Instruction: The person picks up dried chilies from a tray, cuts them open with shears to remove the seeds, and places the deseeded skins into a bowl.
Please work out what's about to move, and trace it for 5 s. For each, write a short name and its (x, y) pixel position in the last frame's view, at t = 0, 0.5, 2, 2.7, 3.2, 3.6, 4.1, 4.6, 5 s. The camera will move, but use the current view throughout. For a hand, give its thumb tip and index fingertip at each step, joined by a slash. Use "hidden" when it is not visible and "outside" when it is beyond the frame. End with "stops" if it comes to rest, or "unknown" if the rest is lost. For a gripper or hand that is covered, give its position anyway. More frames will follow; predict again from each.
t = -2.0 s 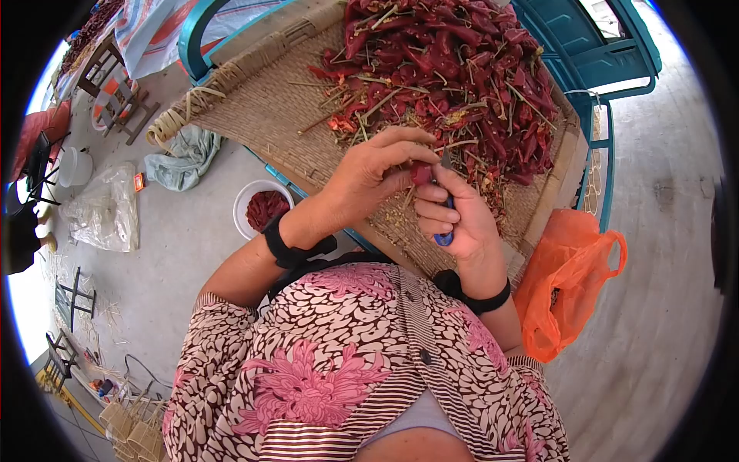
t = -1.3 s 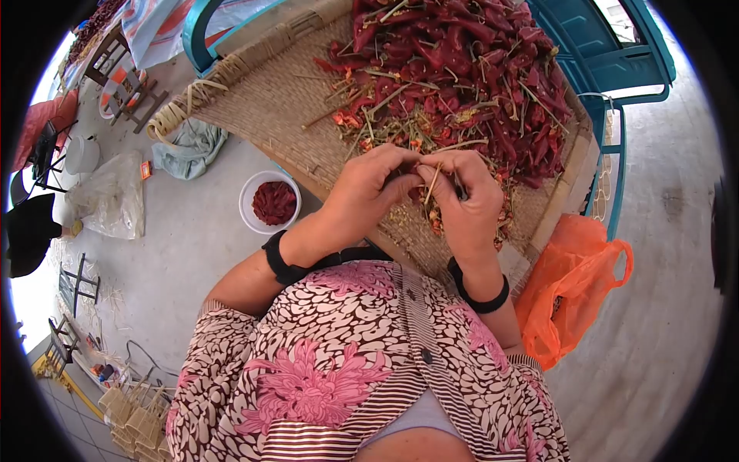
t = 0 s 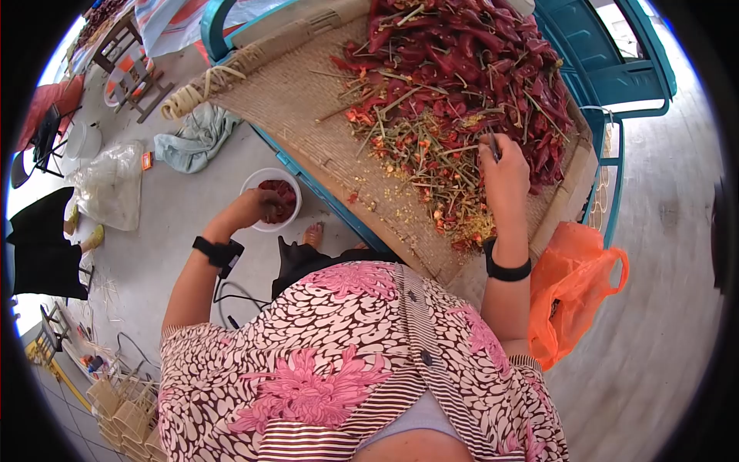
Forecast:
small blue-handled shears: (494, 148) (462, 110) (468, 190) (439, 225) (474, 195) (442, 202) (472, 194) (483, 186) (473, 196)
curved dried red chili: hidden hidden (412, 231) (414, 198) (423, 184) (411, 172) (424, 182) (425, 180) (415, 160)
left hand: (273, 214)/(281, 207) (264, 205)/(266, 197) (423, 171)/(427, 164) (393, 182)/(421, 166) (423, 197)/(430, 170) (416, 179)/(414, 177) (429, 187)/(428, 190) (425, 190)/(433, 182) (417, 170)/(422, 156)
right hand: (485, 147)/(491, 140) (451, 115)/(468, 107) (458, 159)/(440, 156) (420, 225)/(413, 207) (443, 186)/(442, 175) (429, 183)/(431, 175) (451, 174)/(446, 174) (465, 168)/(460, 165) (457, 197)/(467, 173)

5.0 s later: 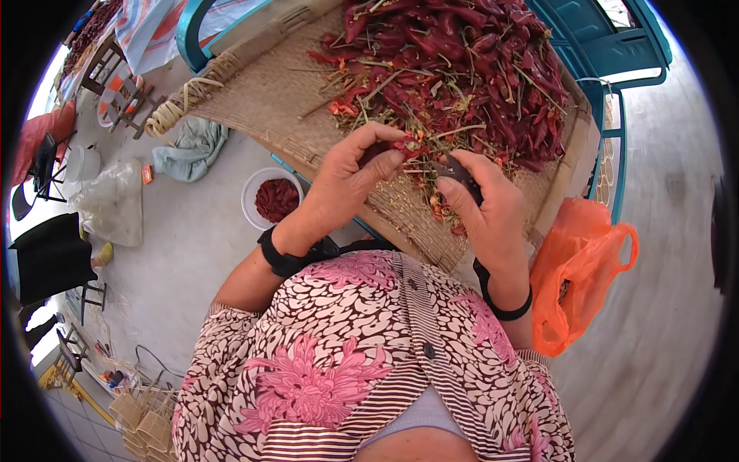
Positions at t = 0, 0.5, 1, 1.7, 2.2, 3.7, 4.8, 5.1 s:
small blue-handled shears: (462, 179) (440, 174) (437, 172) (437, 207) (450, 225) (426, 110) (458, 178) (466, 165)
curved dried red chili: (395, 148) (389, 147) (386, 148) (397, 160) (416, 180) (271, 198) hidden hidden
left hand: (400, 157)/(405, 142) (401, 162)/(402, 139) (399, 161)/(401, 138) (403, 171)/(405, 136) (414, 199)/(419, 157) (277, 217)/(282, 209) (395, 127)/(396, 128) (389, 122)/(388, 127)
right hand: (444, 182)/(454, 155) (426, 177)/(437, 150) (426, 177)/(435, 153) (430, 174)/(416, 184) (468, 172)/(461, 181) (411, 114)/(420, 105) (455, 143)/(437, 155) (426, 154)/(445, 135)

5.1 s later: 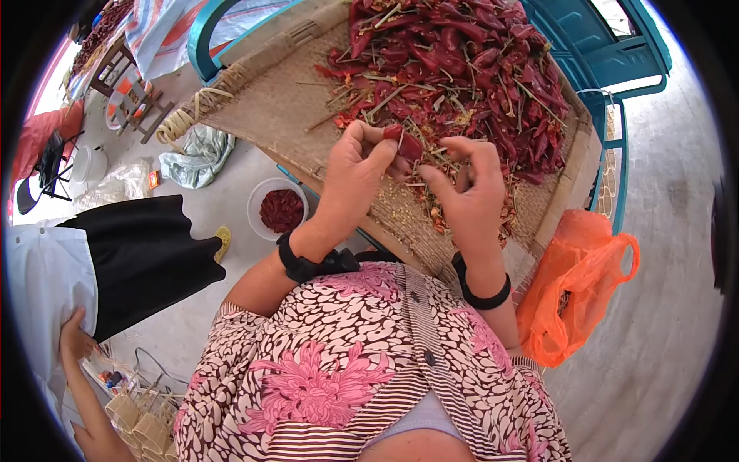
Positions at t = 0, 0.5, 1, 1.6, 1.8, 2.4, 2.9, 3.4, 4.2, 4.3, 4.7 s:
small blue-handled shears: (465, 178) (467, 166) (463, 175) (431, 171) (430, 169) (434, 210) (446, 219) (427, 173) (479, 186) (492, 191) (506, 223)
dried red chili: (403, 143) (390, 144) (380, 139) (386, 151) (382, 151) (388, 169) (385, 201) (267, 213) hidden hidden hidden
left hand: (392, 136)/(391, 142) (385, 148)/(378, 149) (370, 141)/(369, 131) (399, 152)/(392, 134) (396, 156)/(391, 143) (405, 173)/(400, 164) (380, 198)/(375, 192) (270, 222)/(271, 217) (306, 245)/(312, 242) (332, 231)/(340, 226) (420, 193)/(455, 172)
right hand: (427, 167)/(445, 149) (442, 151)/(451, 149) (450, 169)/(465, 167) (412, 169)/(415, 160) (410, 172)/(417, 159) (424, 175)/(413, 192) (454, 171)/(445, 183) (400, 178)/(416, 156) (459, 184)/(463, 170) (474, 185)/(481, 175) (503, 198)/(496, 192)

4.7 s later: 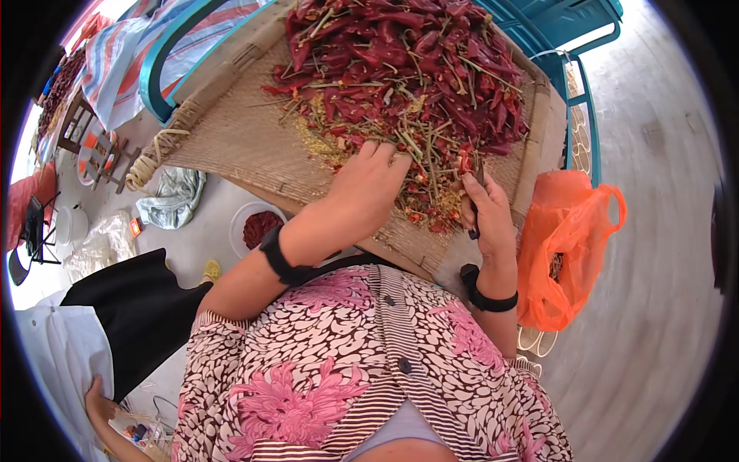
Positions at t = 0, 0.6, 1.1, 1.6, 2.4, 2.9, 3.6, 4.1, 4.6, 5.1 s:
small blue-handled shears: (476, 199) (510, 161) (502, 204) (471, 203) (463, 191) (475, 173) (392, 123) (429, 152) (418, 157) (418, 152)
small red chili scrap: hidden hidden hidden (449, 184) (415, 183) (261, 258) hidden hidden hidden hidden
slender dried red chili: hidden hidden hidden hidden hidden hidden (348, 127) (379, 150) stops
left hand: (383, 188)/(413, 160) (388, 208)/(418, 195) (406, 210)/(427, 196) (451, 194)/(450, 169) (412, 197)/(408, 200) (252, 264)/(260, 262) (286, 248)/(293, 246) (379, 156)/(383, 143) (380, 158)/(381, 152) (370, 147)/(379, 152)
right hand: (467, 175)/(460, 171) (499, 154)/(499, 142) (484, 200)/(485, 197) (459, 189)/(454, 184) (439, 176)/(435, 178) (459, 167)/(459, 160) (383, 127)/(389, 116) (400, 148)/(405, 138) (388, 148)/(386, 137) (387, 147)/(390, 136)

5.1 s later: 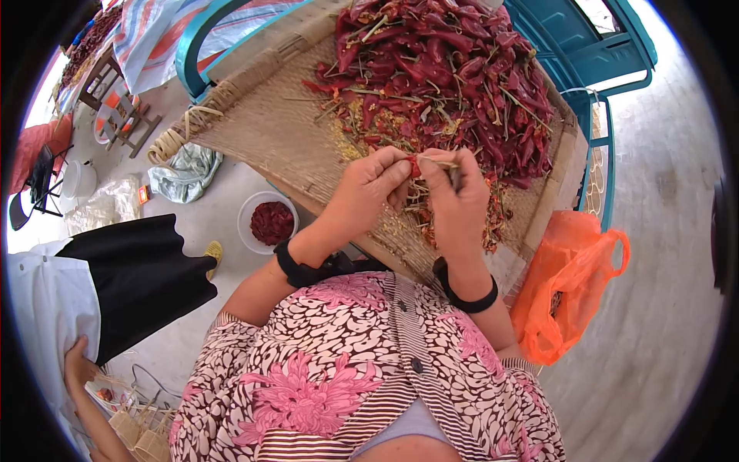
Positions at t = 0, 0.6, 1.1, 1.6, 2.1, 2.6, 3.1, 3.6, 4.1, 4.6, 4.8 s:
small blue-handled shears: (455, 179) (468, 189) (422, 157) (444, 145) (441, 160) (393, 99) (446, 146) (419, 157) (414, 126) (376, 117) (431, 119)
slender dried red chili: (412, 169) (394, 189) (261, 224) hidden hidden hidden hidden hidden hidden hidden hidden
wide bright red chili: hidden hidden hidden hidden hidden hidden (405, 137) (374, 135) (315, 153) (237, 198) (254, 222)
left hand: (409, 165)/(415, 171) (385, 185)/(399, 186) (263, 231)/(267, 224) (287, 245)/(290, 244) (384, 158)/(386, 138) (358, 148)/(357, 137) (386, 141)/(383, 116) (367, 123)/(371, 123) (299, 142)/(314, 142) (229, 193)/(233, 193) (242, 215)/(245, 216)
right hand: (426, 168)/(431, 159) (460, 194)/(470, 180) (412, 164)/(419, 151) (425, 146)/(424, 146) (417, 163)/(418, 159) (393, 106)/(395, 92) (423, 127)/(422, 127) (400, 154)/(391, 156) (408, 130)/(413, 119) (381, 119)/(365, 104) (407, 115)/(406, 104)

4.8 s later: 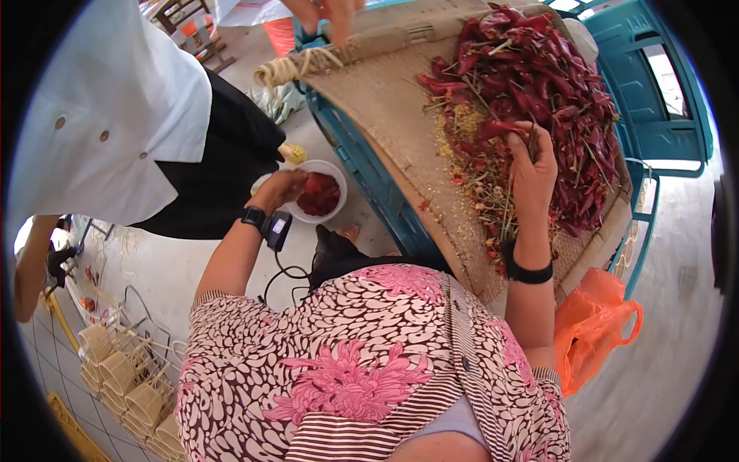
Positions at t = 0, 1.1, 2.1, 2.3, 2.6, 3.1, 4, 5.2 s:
small blue-handled shears: (532, 147) (524, 233) (523, 260) (505, 265) (542, 257) (529, 255) (544, 232) (572, 171)
plump dark red chili: (499, 131) (532, 182) (481, 232) (482, 224) (497, 237) (501, 245) (490, 220) (330, 187)
left hand: (303, 174)/(306, 176) (412, 238)/(427, 222) (489, 247)/(497, 228) (488, 239)/(490, 229) (496, 252)/(492, 251) (501, 254)/(491, 255) (490, 244)/(512, 217) (335, 193)/(340, 182)
right hand: (514, 136)/(515, 126) (536, 209)/(529, 203) (491, 244)/(503, 236) (494, 238)/(503, 236) (527, 238)/(520, 239) (533, 233)/(524, 238) (532, 222)/(539, 209) (567, 171)/(573, 172)

